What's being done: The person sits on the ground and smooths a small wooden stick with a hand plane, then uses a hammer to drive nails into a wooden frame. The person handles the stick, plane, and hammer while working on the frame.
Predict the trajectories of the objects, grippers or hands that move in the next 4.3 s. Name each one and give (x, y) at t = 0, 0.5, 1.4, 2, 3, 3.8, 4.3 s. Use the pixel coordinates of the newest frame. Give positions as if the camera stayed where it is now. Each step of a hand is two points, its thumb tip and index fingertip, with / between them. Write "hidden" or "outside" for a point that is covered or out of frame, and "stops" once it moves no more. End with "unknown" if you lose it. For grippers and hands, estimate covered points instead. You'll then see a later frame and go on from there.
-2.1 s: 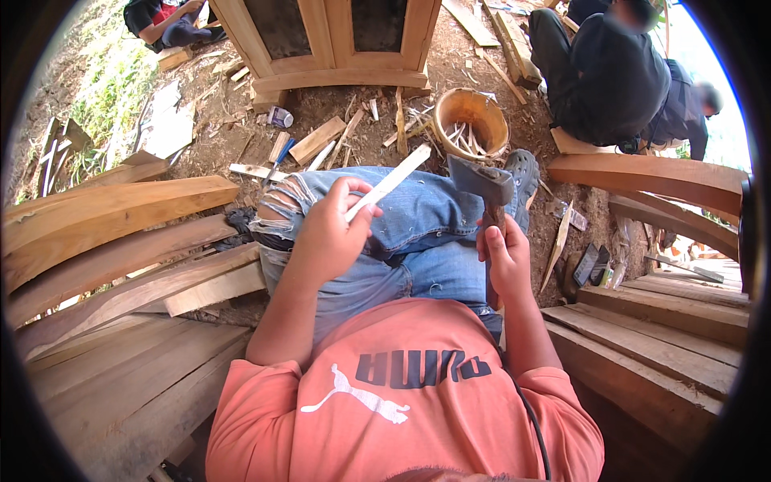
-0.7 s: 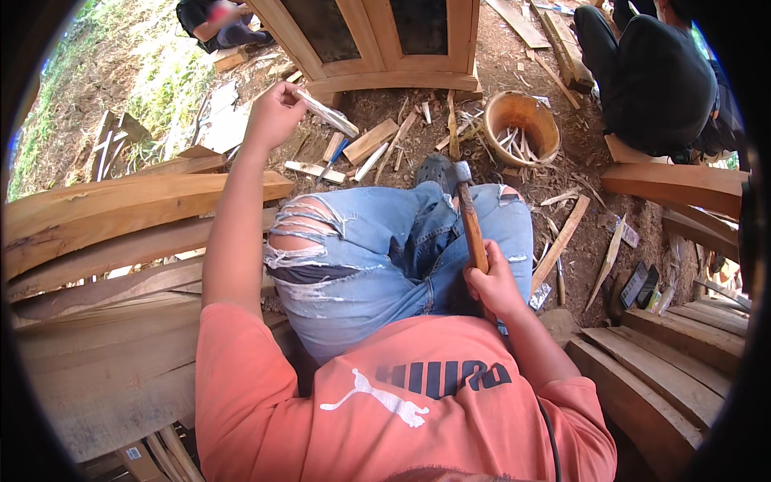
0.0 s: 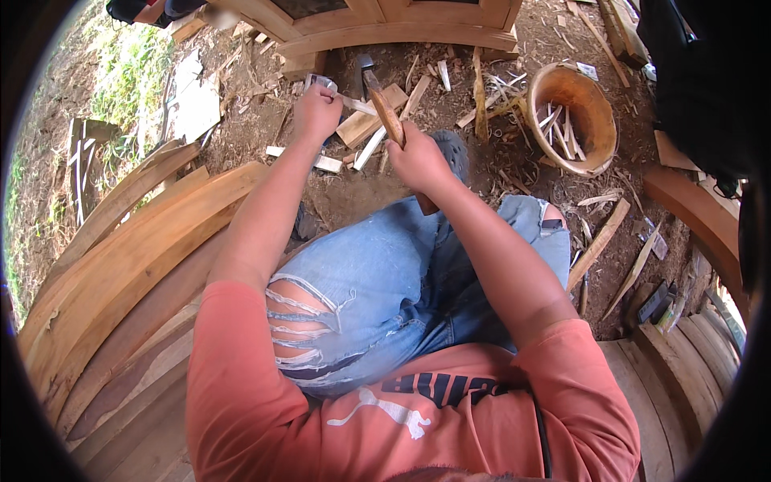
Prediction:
hammer-like hatchet with wooden handle: (387, 114) (374, 113) (378, 111) (373, 114) (379, 118) (373, 114) (372, 103)

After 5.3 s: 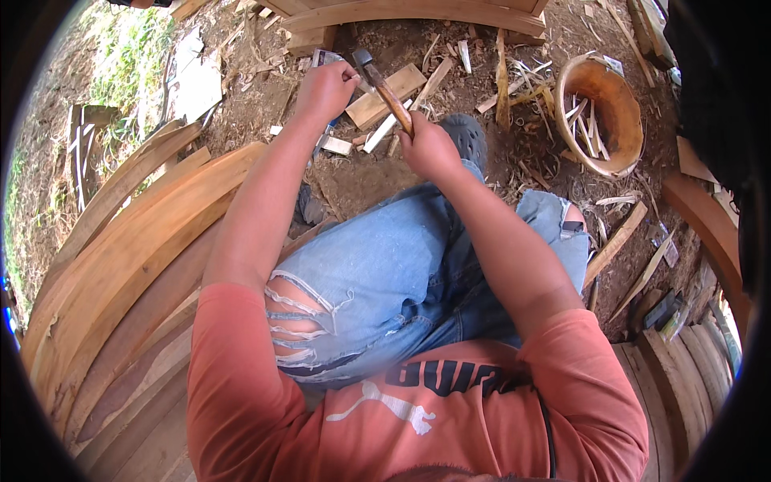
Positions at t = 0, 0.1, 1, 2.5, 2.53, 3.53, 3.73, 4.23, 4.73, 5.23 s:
hammer-like hatchet with wooden handle: (385, 93) (393, 85) (386, 85) (381, 78) (379, 79) (387, 94) (382, 79) (387, 97) (392, 88) (390, 86)
left hand: (361, 80)/(353, 77) (362, 77)/(354, 75) (359, 79)/(352, 75) (348, 76)/(336, 78) (348, 76)/(336, 77) (347, 77)/(337, 76) (347, 78)/(339, 76) (346, 79)/(338, 76) (346, 78)/(343, 69) (346, 81)/(340, 75)

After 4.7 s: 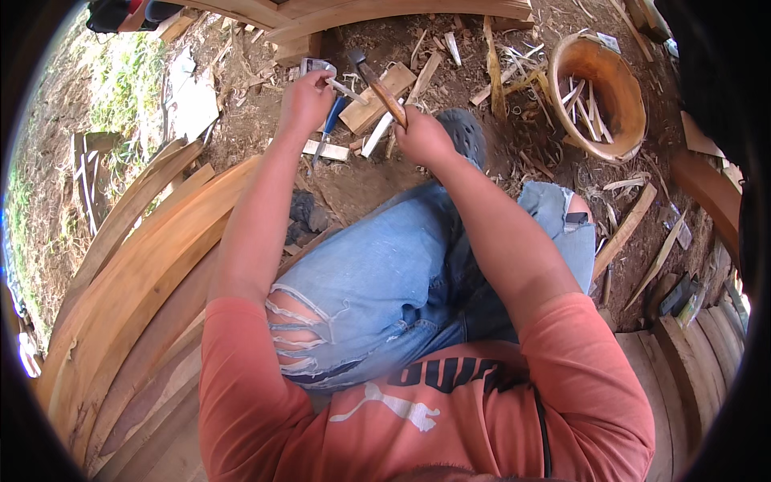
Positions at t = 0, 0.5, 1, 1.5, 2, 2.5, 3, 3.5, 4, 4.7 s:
hammer-like hatchet with wooden handle: (381, 90) (378, 89) (373, 86) (368, 86) (359, 88) (369, 108) (371, 104) (366, 93) (389, 109) (374, 94)
left hand: (334, 86)/(330, 77) (334, 89)/(328, 83) (336, 85)/(331, 84) (335, 87)/(330, 85) (327, 87)/(321, 86) (321, 89)/(316, 89) (318, 91)/(313, 91) (320, 88)/(314, 87) (316, 92)/(313, 86) (324, 90)/(320, 84)
right hand: (398, 126)/(406, 122) (394, 126)/(403, 120) (391, 125)/(397, 118) (386, 124)/(395, 116) (380, 128)/(390, 122) (386, 134)/(394, 128) (391, 133)/(397, 129) (391, 132)/(397, 125) (402, 136)/(406, 132) (392, 129)/(400, 124)

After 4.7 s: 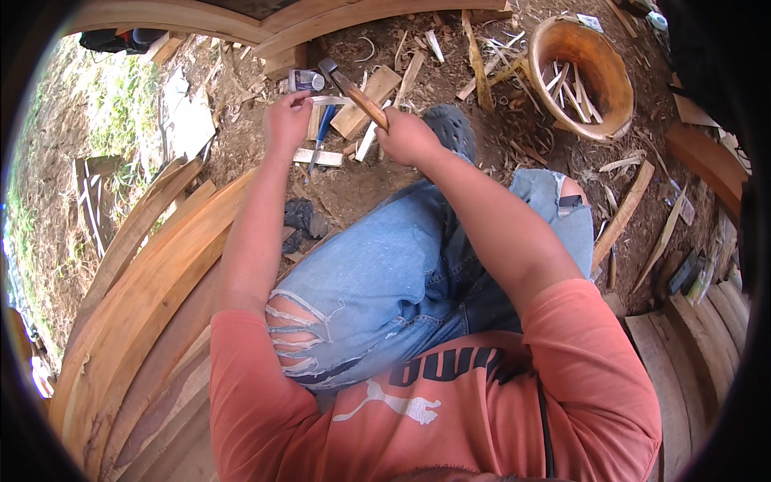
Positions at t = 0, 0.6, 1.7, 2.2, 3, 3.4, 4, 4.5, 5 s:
hammer-like hatchet with wooden handle: (360, 99) (342, 101) (368, 99) (353, 99) (366, 90) (367, 99) (343, 99) (356, 101) (361, 110)

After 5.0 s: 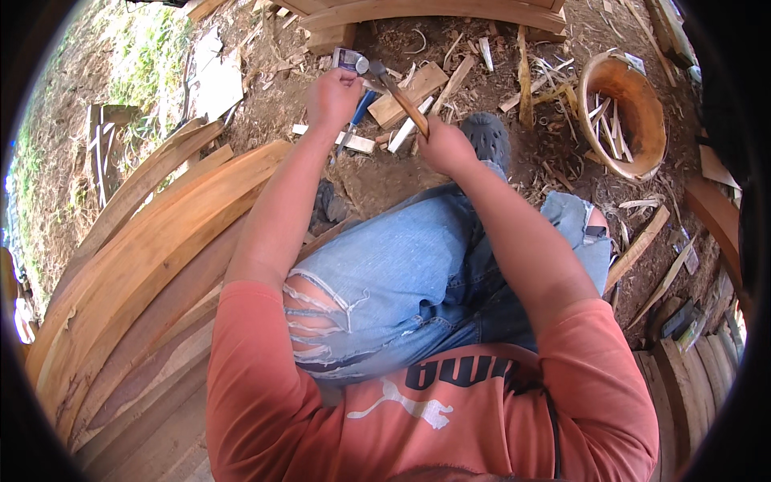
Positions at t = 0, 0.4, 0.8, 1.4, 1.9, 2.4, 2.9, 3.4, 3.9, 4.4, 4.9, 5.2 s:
hammer-like hatchet with wooden handle: (404, 101) (401, 94) (395, 86) (417, 105) (398, 95) (395, 89) (403, 78) (395, 96) (416, 106) (405, 98) (406, 90) (416, 104)

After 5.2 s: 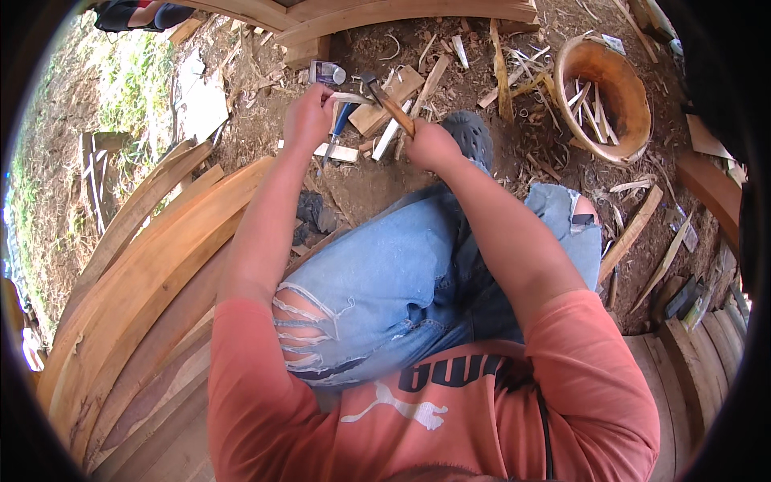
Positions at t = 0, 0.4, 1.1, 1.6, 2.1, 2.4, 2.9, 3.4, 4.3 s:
hammer-like hatchet with wooden handle: (394, 110) (372, 102) (376, 86) (381, 107) (395, 111) (374, 82) (381, 85) (381, 105) (395, 112)
right hand: (404, 137)/(413, 132) (394, 136)/(402, 131) (396, 127)/(403, 122) (403, 138)/(408, 132) (405, 140)/(413, 135) (389, 124)/(399, 117) (393, 127)/(402, 120) (397, 134)/(405, 129) (405, 141)/(414, 137)

